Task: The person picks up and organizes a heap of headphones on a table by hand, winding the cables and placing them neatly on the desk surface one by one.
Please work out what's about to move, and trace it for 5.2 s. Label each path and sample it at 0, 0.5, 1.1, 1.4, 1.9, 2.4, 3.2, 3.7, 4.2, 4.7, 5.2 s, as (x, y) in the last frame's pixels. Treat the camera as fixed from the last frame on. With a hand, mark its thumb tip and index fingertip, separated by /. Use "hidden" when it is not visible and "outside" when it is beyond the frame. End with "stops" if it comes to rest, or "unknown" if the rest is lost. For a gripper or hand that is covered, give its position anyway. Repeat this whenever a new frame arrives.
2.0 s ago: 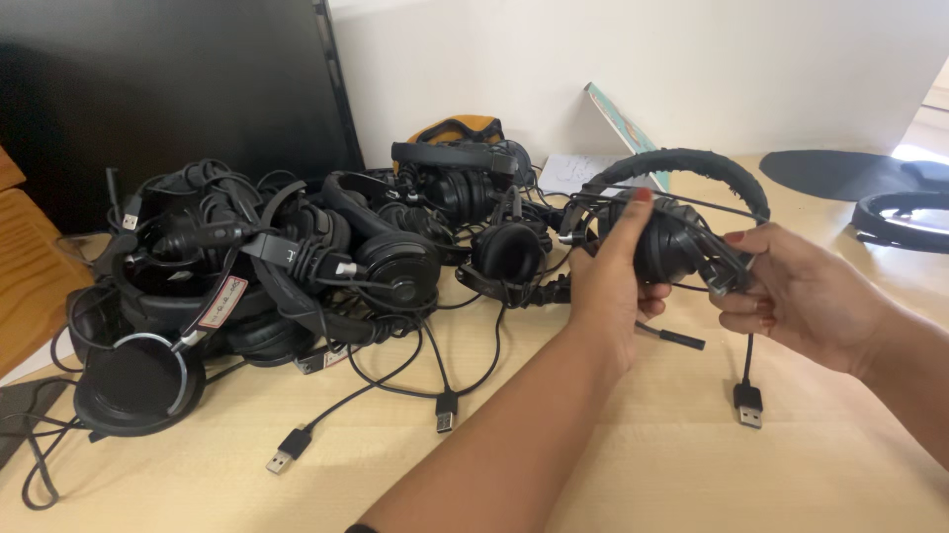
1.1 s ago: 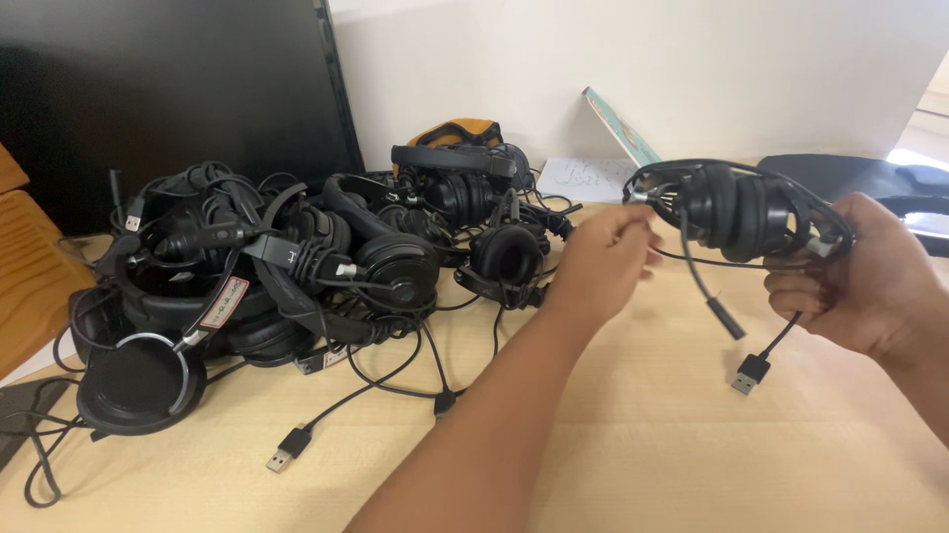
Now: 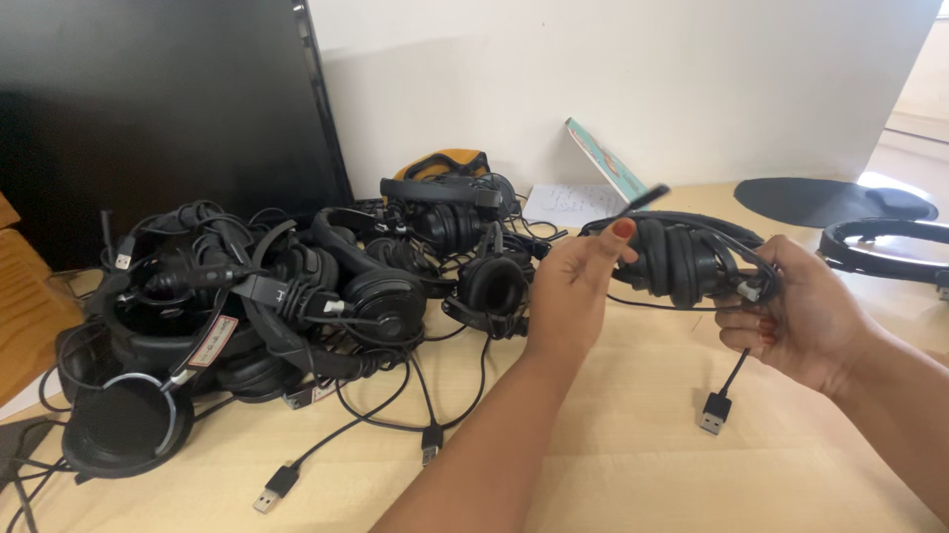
black USB headset with worn headband and boom microphone: (679, 261) (654, 277) (656, 264) (674, 263) (670, 262) (685, 245) (641, 243) (628, 257) (608, 247) (593, 245) (596, 249)
left hand: (625, 228)/(629, 261) (594, 218)/(600, 289) (568, 224)/(574, 234) (640, 238)/(637, 227) (687, 294)/(698, 294) (646, 269)/(596, 217) (681, 263)/(584, 227) (638, 239)/(579, 241) (644, 247)/(569, 224) (620, 242)/(551, 225) (626, 239)/(559, 236)
right hand: (752, 259)/(748, 277) (730, 269)/(741, 293) (738, 249)/(732, 277) (745, 253)/(758, 274) (735, 265)/(733, 294) (767, 254)/(760, 272) (723, 262)/(717, 283) (708, 280)/(693, 306) (678, 284)/(682, 334) (680, 291)/(672, 323) (719, 289)/(701, 288)

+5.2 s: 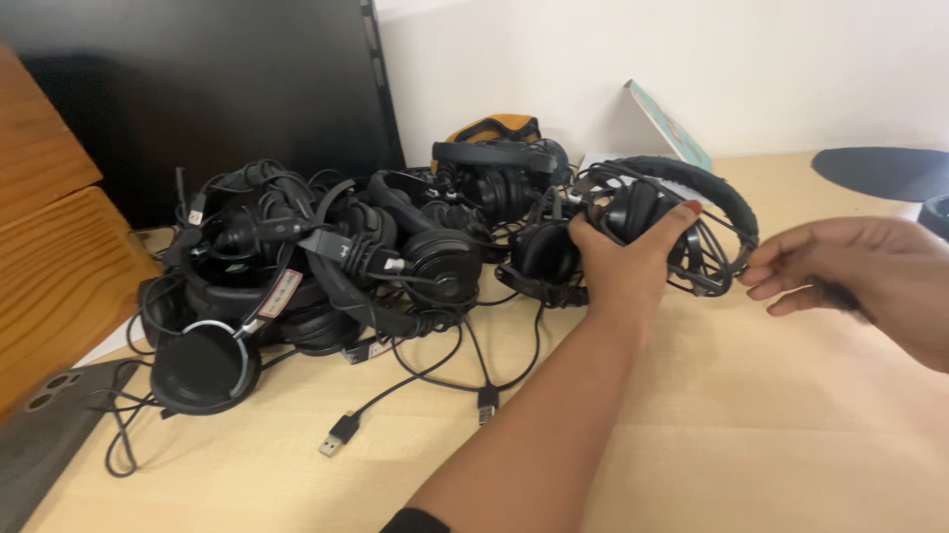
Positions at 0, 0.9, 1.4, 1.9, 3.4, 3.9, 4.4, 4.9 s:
black USB headset with worn headband and boom microphone: (652, 218) (688, 229) (702, 237) (704, 240) (699, 245) (702, 245) (719, 235) (707, 225)
left hand: (690, 204)/(613, 203) (741, 226)/(657, 219) (751, 239)/(675, 218) (749, 243)/(673, 223) (734, 247)/(665, 231) (742, 241)/(666, 232) (761, 256)/(676, 209) (761, 258)/(662, 193)
right hand: (788, 261)/(766, 261) (807, 238)/(777, 242) (787, 257)/(765, 263) (781, 271)/(768, 281) (804, 242)/(753, 257) (792, 242)/(777, 244) (798, 228)/(785, 255) (780, 255)/(748, 260)

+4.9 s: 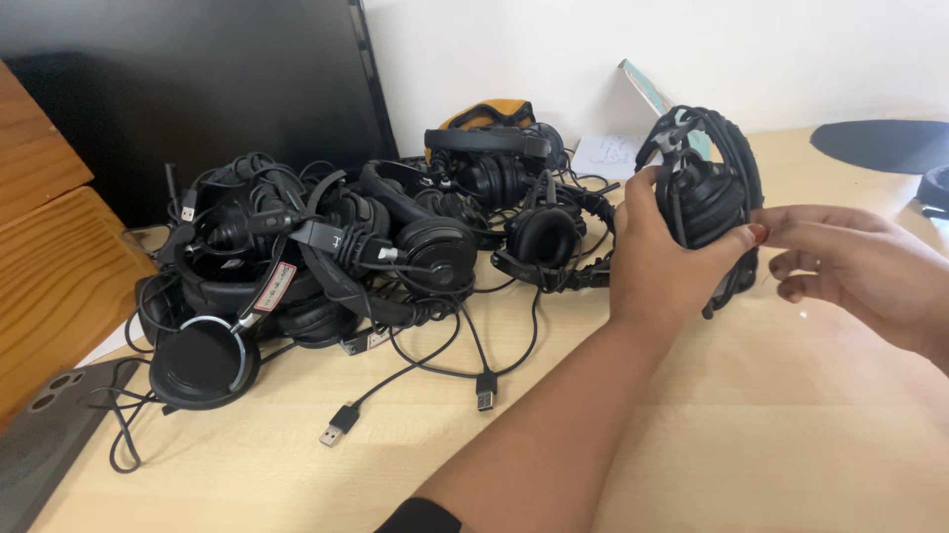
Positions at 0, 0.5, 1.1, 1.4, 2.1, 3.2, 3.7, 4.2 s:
black USB headset with worn headband and boom microphone: (703, 201) (765, 203) (776, 205) (760, 199) (737, 250) (757, 224) (743, 227) (752, 228)
left hand: (758, 232)/(656, 170) (734, 258)/(796, 188) (758, 216)/(723, 166) (694, 186)/(656, 188) (657, 198)/(653, 205) (711, 210)/(715, 181) (659, 176)/(671, 200) (659, 182)/(667, 194)
right hand: (777, 229)/(745, 236) (858, 150)/(754, 179) (875, 165)/(795, 173) (878, 160)/(794, 164) (819, 191)/(783, 206) (856, 170)/(812, 197) (854, 161)/(809, 188) (863, 155)/(821, 176)

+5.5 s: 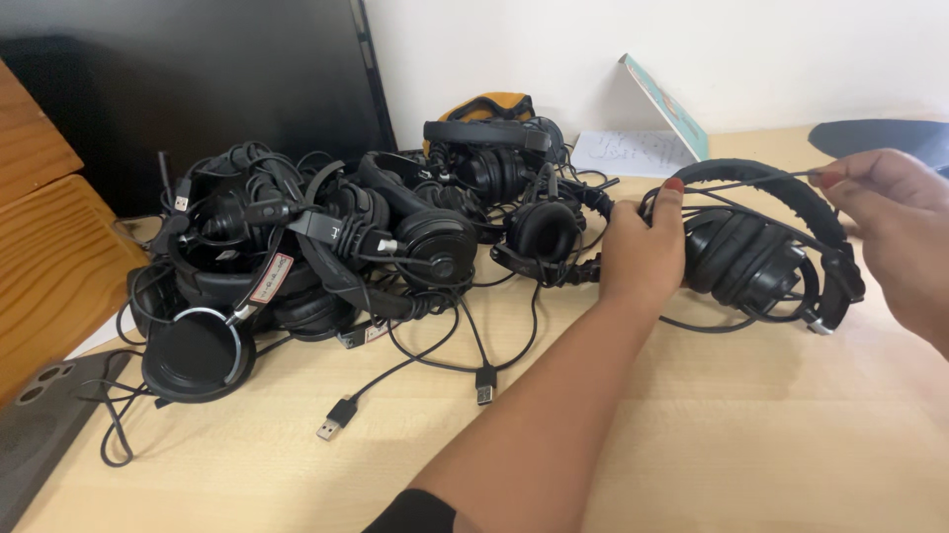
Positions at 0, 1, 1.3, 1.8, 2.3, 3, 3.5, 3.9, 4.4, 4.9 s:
black USB headset with worn headband and boom microphone: (741, 255) (729, 251) (748, 215) (776, 188) (763, 194) (780, 183) (832, 152) (794, 183) (711, 235) (714, 241)
left hand: (675, 183)/(651, 215) (661, 177)/(640, 215) (663, 164)/(681, 175) (698, 197)/(706, 187) (687, 205)/(696, 203) (652, 169)/(650, 156) (656, 180)/(656, 188) (715, 184)/(719, 219) (733, 189)/(691, 224) (736, 201)/(689, 228)
right hand: (834, 185)/(823, 179) (732, 300)/(747, 229) (763, 245)/(764, 198) (821, 196)/(789, 177) (811, 200)/(775, 181) (814, 195)/(791, 169) (859, 160)/(848, 145) (791, 203)/(804, 163) (765, 231)/(747, 201) (923, 143)/(898, 118)

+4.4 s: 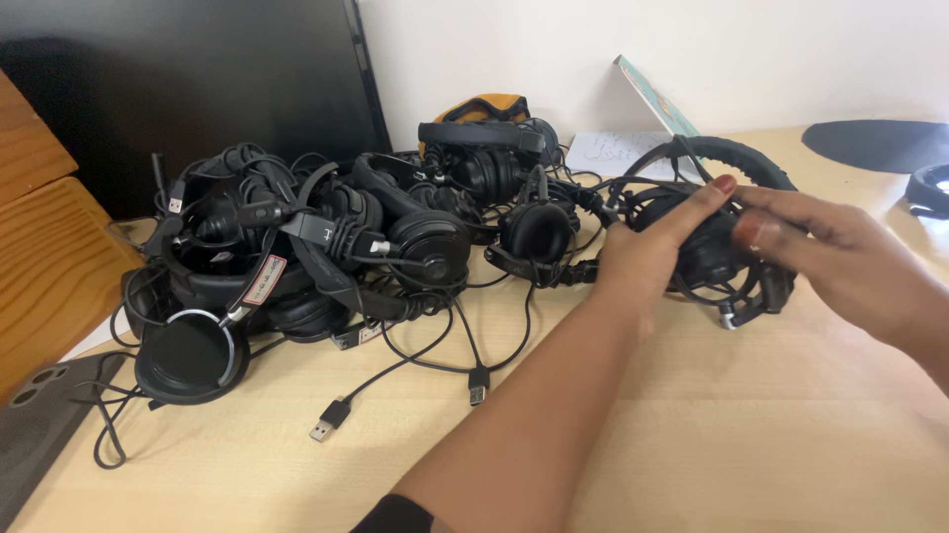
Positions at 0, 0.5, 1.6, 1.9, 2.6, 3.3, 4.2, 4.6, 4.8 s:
black USB headset with worn headband and boom microphone: (700, 234) (703, 241) (663, 206) (653, 199) (700, 233) (772, 362) (678, 238) (632, 201) (658, 240)
left hand: (721, 188)/(681, 223) (724, 201)/(679, 227) (660, 156)/(658, 186) (670, 154)/(627, 185) (751, 229)/(666, 188) (845, 320)/(820, 348) (692, 175)/(685, 211) (612, 133)/(623, 168) (665, 179)/(655, 214)
right hand: (753, 230)/(736, 200) (908, 142)/(884, 117) (762, 242)/(727, 255) (758, 282)/(753, 287) (791, 216)/(804, 215) (795, 193)/(836, 213) (841, 206)/(842, 204) (831, 199)/(844, 156) (826, 201)/(839, 129)

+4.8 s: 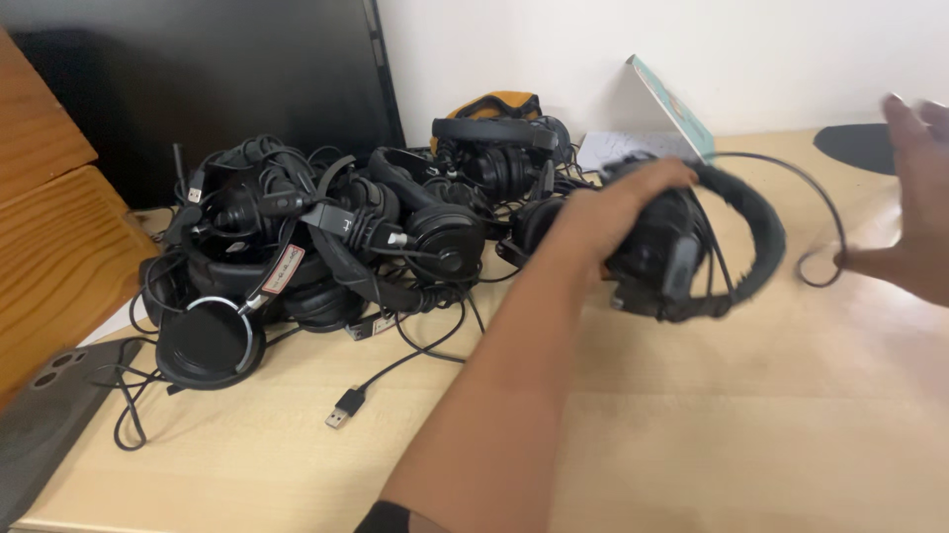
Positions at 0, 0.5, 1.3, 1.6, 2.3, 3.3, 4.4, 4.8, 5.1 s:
black USB headset with worn headband and boom microphone: (675, 237) (717, 288) (720, 296) (760, 307) (743, 252) (659, 186) (718, 208) stops
left hand: (684, 175)/(671, 211) (744, 230)/(709, 261) (762, 237)/(736, 272) (792, 253)/(774, 263) (753, 182)/(744, 225) (684, 144)/(600, 171) (705, 235)/(783, 177) (710, 232)/(776, 195) (711, 259)/(772, 177)
right hand: (845, 201)/(860, 129) (761, 238)/(725, 201) (776, 227)/(761, 220) (804, 210)/(779, 200) (750, 252)/(736, 261) (747, 211)/(788, 275) (826, 171)/(811, 216) (793, 183)/(784, 233) (800, 192)/(790, 214)

